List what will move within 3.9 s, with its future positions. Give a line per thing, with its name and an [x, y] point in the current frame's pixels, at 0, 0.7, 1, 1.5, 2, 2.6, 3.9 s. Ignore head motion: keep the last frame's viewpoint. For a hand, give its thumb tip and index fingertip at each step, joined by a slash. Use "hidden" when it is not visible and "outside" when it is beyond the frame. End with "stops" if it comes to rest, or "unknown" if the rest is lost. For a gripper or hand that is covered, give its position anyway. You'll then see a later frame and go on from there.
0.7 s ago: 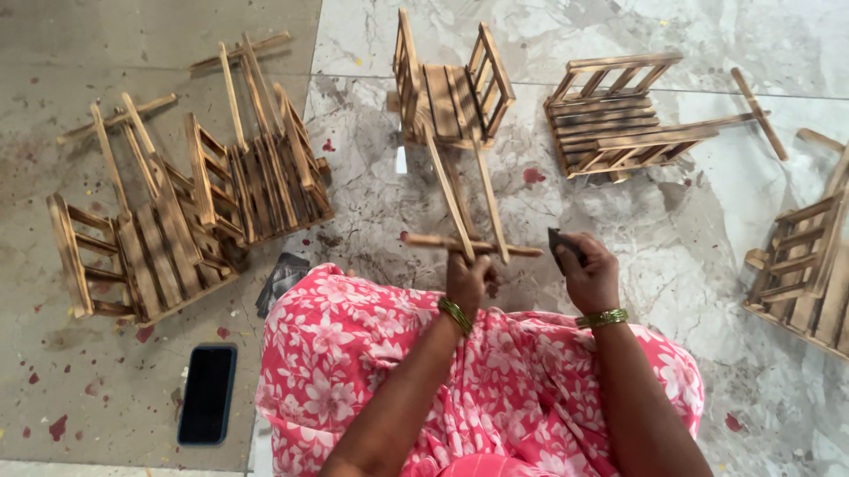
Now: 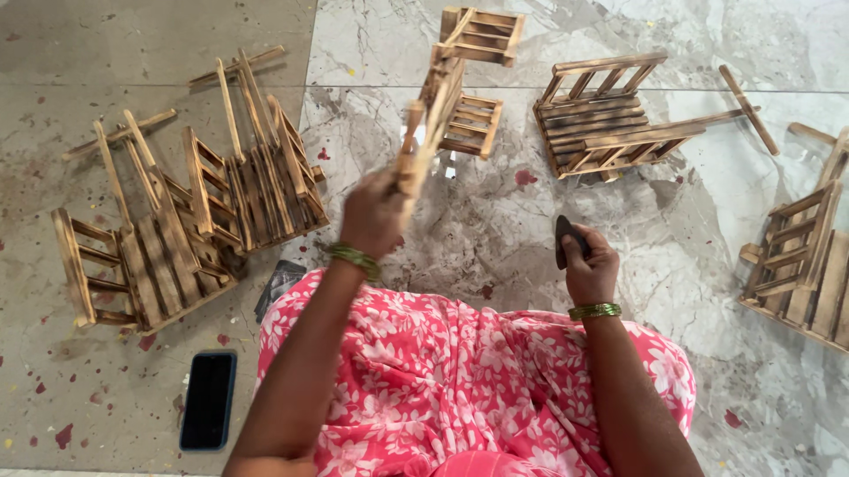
miniature wooden bullock cart: [451, 99] [443, 95] [481, 136] [492, 146] [500, 147] stops
dark piece of sandpaper: [566, 241] [566, 235] [593, 233] [525, 242] [501, 262] [490, 206] [500, 216]
left hand: [399, 183]/[405, 180] [428, 217]/[422, 204] [458, 281]/[456, 277] [480, 317]/[475, 282] [476, 329]/[433, 281] [489, 357]/[460, 332] [491, 348]/[461, 322]
right hand: [565, 238]/[566, 229] [568, 230]/[568, 221] [595, 228]/[597, 221] [526, 245]/[526, 237] [502, 266]/[493, 263] [495, 211]/[485, 210] [504, 219]/[492, 217]

